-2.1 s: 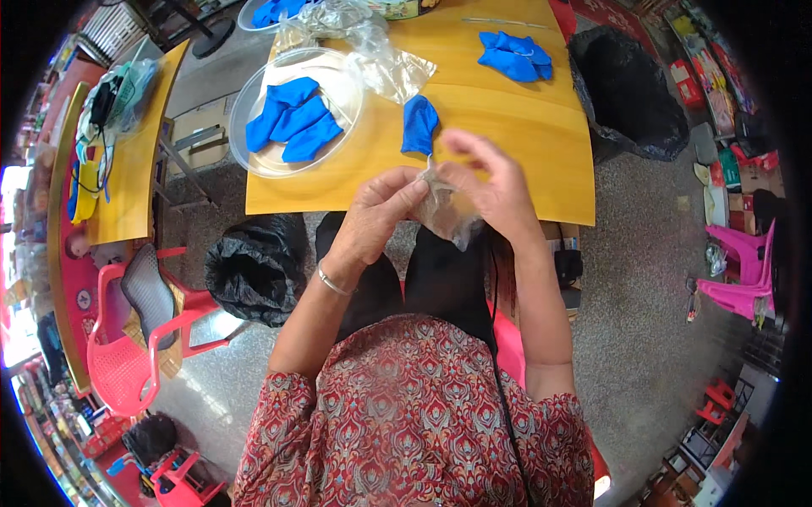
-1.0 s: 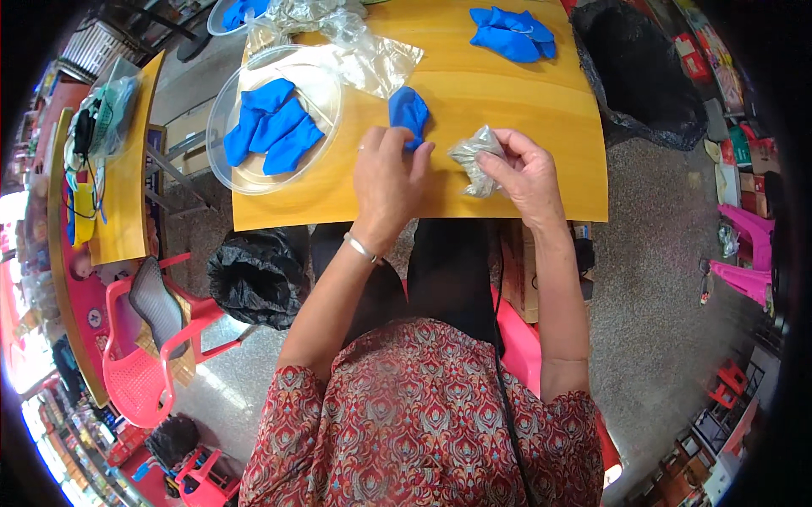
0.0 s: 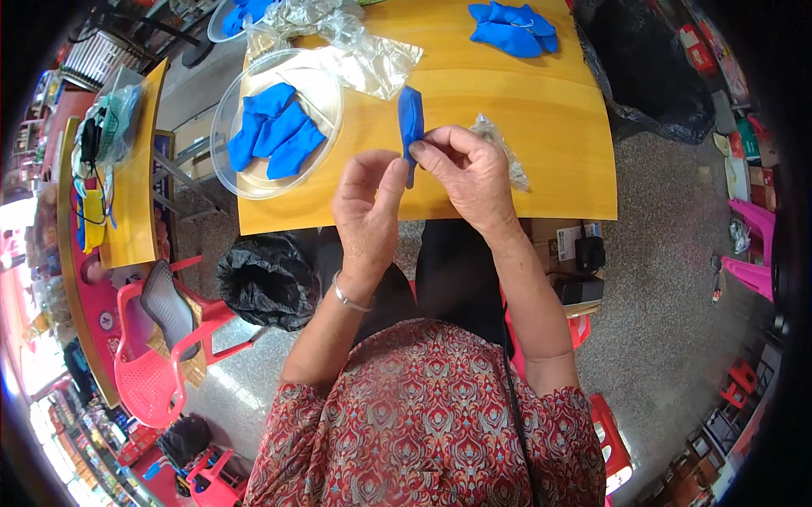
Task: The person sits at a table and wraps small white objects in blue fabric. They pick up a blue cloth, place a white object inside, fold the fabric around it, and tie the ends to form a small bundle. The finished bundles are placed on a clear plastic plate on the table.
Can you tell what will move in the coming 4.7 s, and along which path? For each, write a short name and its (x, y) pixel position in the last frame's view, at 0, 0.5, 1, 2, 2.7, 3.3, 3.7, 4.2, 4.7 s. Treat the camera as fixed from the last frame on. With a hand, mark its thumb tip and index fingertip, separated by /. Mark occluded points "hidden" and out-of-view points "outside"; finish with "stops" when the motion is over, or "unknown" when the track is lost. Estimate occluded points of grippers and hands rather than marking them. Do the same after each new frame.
small blue fabric pouch: (411, 127) (402, 139) (398, 155) (406, 138) (412, 140) (402, 135) (401, 134) (406, 137) (412, 136)
crumpled clear plastic wad: (502, 150) (502, 150) (502, 150) (476, 144) (439, 153) (430, 162) (426, 177) (428, 167) (435, 160)
left hand: (406, 167)/(400, 168) (398, 162)/(393, 159) (395, 165)/(392, 166) (410, 150)/(402, 151) (412, 155)/(407, 149) (405, 155)/(405, 150) (402, 159)/(403, 154) (398, 163)/(396, 153) (401, 166)/(407, 156)
right hand: (413, 151)/(418, 148) (415, 162)/(425, 160) (414, 158)/(424, 149) (465, 150)/(493, 126) (435, 159)/(447, 143) (423, 167)/(427, 153) (422, 163)/(420, 153) (416, 157)/(423, 133) (421, 155)/(426, 138)

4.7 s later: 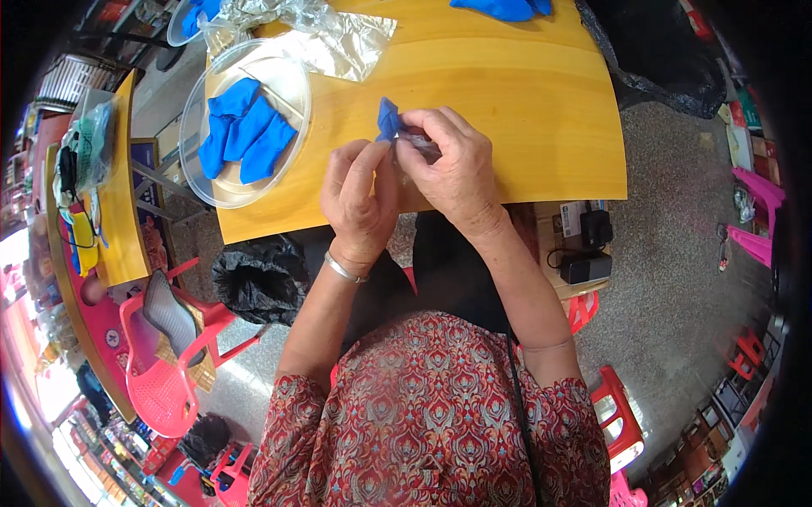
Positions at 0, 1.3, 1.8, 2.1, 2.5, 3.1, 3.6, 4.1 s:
small blue fabric pouch: (390, 122) (393, 156) (380, 172) (367, 167) (375, 166) (397, 167) (398, 166) (362, 145)
crumpled clear plastic wad: (420, 146) (430, 198) (414, 170) (394, 175) (393, 169) (407, 165) stops
left hand: (383, 155)/(386, 145) (397, 167)/(398, 149) (354, 155)/(379, 149) (341, 154)/(366, 147) (371, 159)/(368, 134) (381, 170)/(380, 157) (377, 163)/(367, 148) (345, 146)/(357, 136)
right hand: (403, 140)/(408, 121) (408, 152)/(419, 143) (394, 179)/(404, 154) (392, 201)/(384, 162) (411, 187)/(401, 167) (426, 178)/(415, 160) (428, 172)/(420, 159) (411, 157)/(417, 134)

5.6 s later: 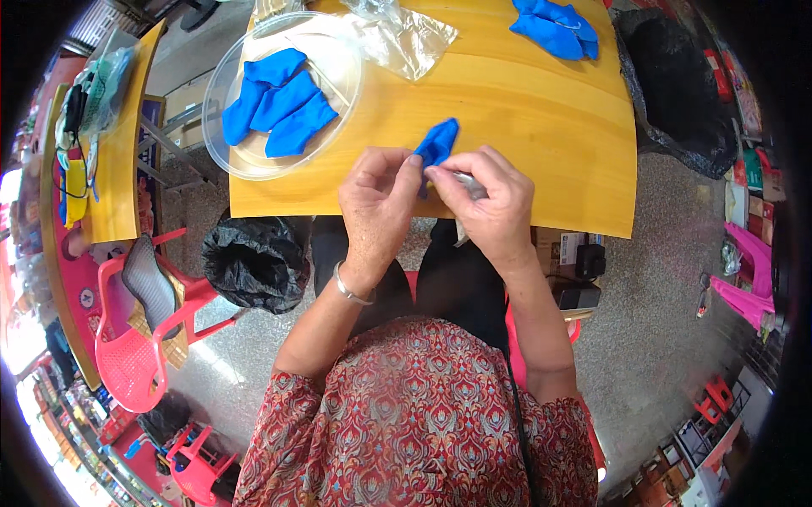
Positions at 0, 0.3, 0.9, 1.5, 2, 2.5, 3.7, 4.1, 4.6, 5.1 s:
small blue fabric pouch: (435, 146) (424, 143) (421, 140) (426, 147) (442, 143) (446, 143) (446, 128) (433, 129) (438, 135) (450, 164)
crumpled clear plastic wad: (467, 190) (470, 190) (463, 186) (464, 194) (476, 189) (477, 177) (467, 162) (446, 180) (454, 180) (462, 179)
left hand: (417, 160)/(418, 162) (422, 167)/(425, 168) (417, 168)/(418, 166) (416, 177)/(418, 166) (418, 164)/(416, 162) (431, 163)/(428, 160) (433, 167)/(434, 154) (421, 161)/(420, 153) (423, 168)/(429, 161) (424, 143)/(402, 113)
right hand: (438, 171)/(450, 166) (438, 170)/(442, 162) (436, 163)/(440, 149) (432, 171)/(433, 165) (451, 159)/(455, 160) (469, 150)/(467, 137) (454, 157)/(460, 143) (443, 172)/(436, 148) (439, 164)/(444, 141) (460, 153)/(463, 136)

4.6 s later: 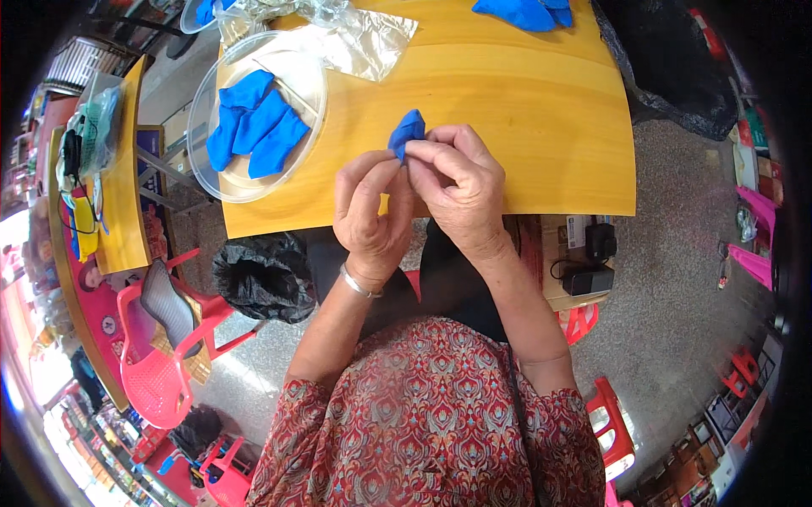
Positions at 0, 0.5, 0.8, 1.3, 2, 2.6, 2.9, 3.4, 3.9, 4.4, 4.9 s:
small blue fabric pouch: (406, 134) (424, 162) (415, 158) (384, 168) (371, 162) (381, 177) (397, 163) (398, 173) (405, 163) (415, 140) (402, 131)
crumpled clear plastic wad: (427, 178) (437, 176) (442, 175) (418, 210) (423, 180) (425, 203) (428, 196) (418, 206) (420, 196) (435, 153) (420, 162)
left hand: (397, 170)/(397, 164) (392, 145)/(366, 118) (407, 163)/(409, 134) (393, 186)/(405, 161) (366, 183)/(410, 154) (354, 182)/(411, 161) (388, 188)/(430, 170) (379, 200)/(422, 187) (399, 196)/(422, 192) (395, 165)/(394, 140) (383, 162)/(379, 149)
right hand: (413, 163)/(412, 140) (432, 149)/(434, 130) (423, 144)/(435, 128) (418, 198)/(408, 167) (391, 221)/(385, 181) (414, 246)/(397, 193) (390, 244)/(407, 169) (415, 224)/(410, 171) (417, 192)/(421, 157) (432, 159)/(434, 128) (413, 194)/(412, 145)

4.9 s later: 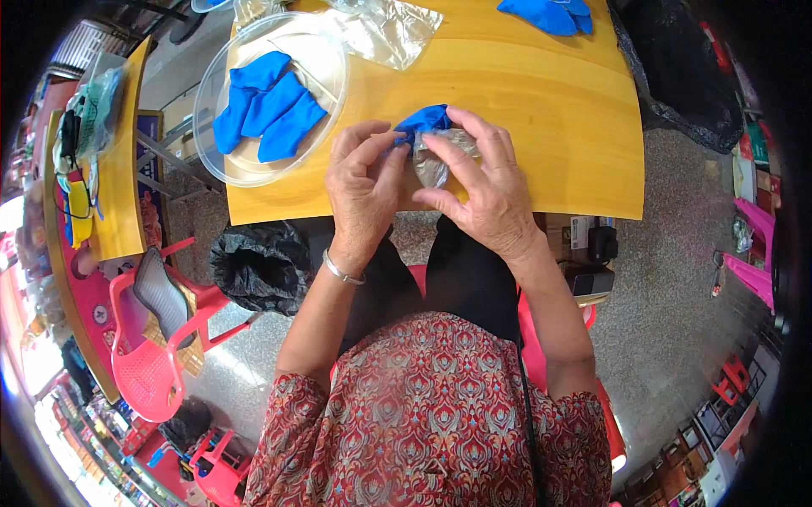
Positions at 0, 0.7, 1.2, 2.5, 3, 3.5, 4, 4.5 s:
small blue fabric pouch: (422, 122) (401, 118) (392, 111) (430, 137) (429, 170) (395, 183) (413, 204) (407, 222)
crumpled clear plastic wad: (440, 155) (418, 132) (427, 127) (467, 148) (471, 160) (432, 221) (437, 240) (439, 262)
left hand: (400, 153)/(397, 140) (405, 163)/(406, 149) (395, 143)/(391, 134) (420, 176)/(421, 166) (414, 162)/(426, 134) (387, 191)/(403, 145) (410, 233)/(428, 166) (420, 255)/(445, 182)
right hand: (430, 186)/(435, 137) (420, 141)/(424, 119) (416, 153)/(414, 123) (434, 148)/(445, 116) (443, 170)/(464, 130) (416, 233)/(422, 202) (433, 264)/(430, 210) (450, 259)/(434, 224)

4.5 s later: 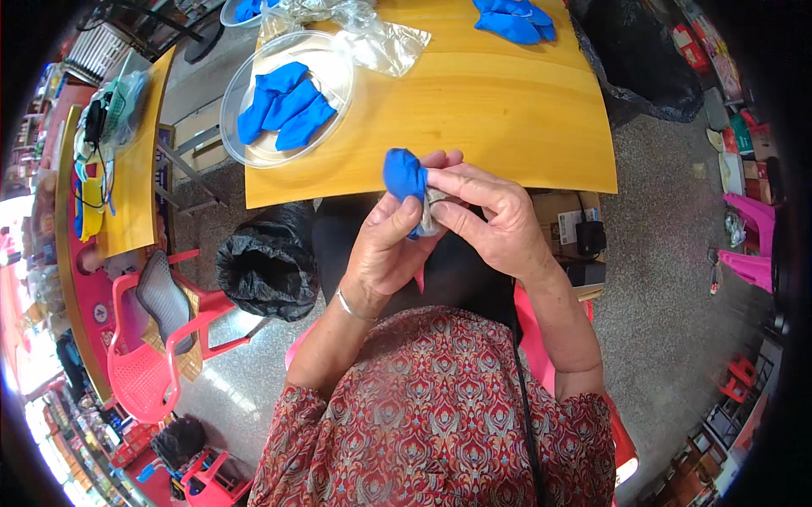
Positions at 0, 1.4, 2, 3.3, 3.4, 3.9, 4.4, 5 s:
small blue fabric pouch: (405, 177) (393, 179) (390, 180) (424, 138) (423, 139) (426, 135) (436, 129) (450, 141)
crumpled clear plastic wad: (433, 212) (410, 224) (397, 237) (430, 170) (429, 171) (441, 161) (446, 159) (469, 151)
left hand: (416, 196)/(435, 153) (370, 182)/(445, 150) (368, 192)/(438, 150) (419, 168)/(409, 164) (417, 167)/(409, 164) (418, 163)/(412, 158) (420, 157)/(425, 143) (426, 159)/(441, 141)
right hand: (442, 208)/(427, 178) (416, 232)/(421, 195) (407, 241)/(402, 204) (433, 169)/(427, 144) (432, 165)/(428, 144) (430, 151)/(438, 135) (440, 147)/(444, 133) (459, 141)/(459, 129)

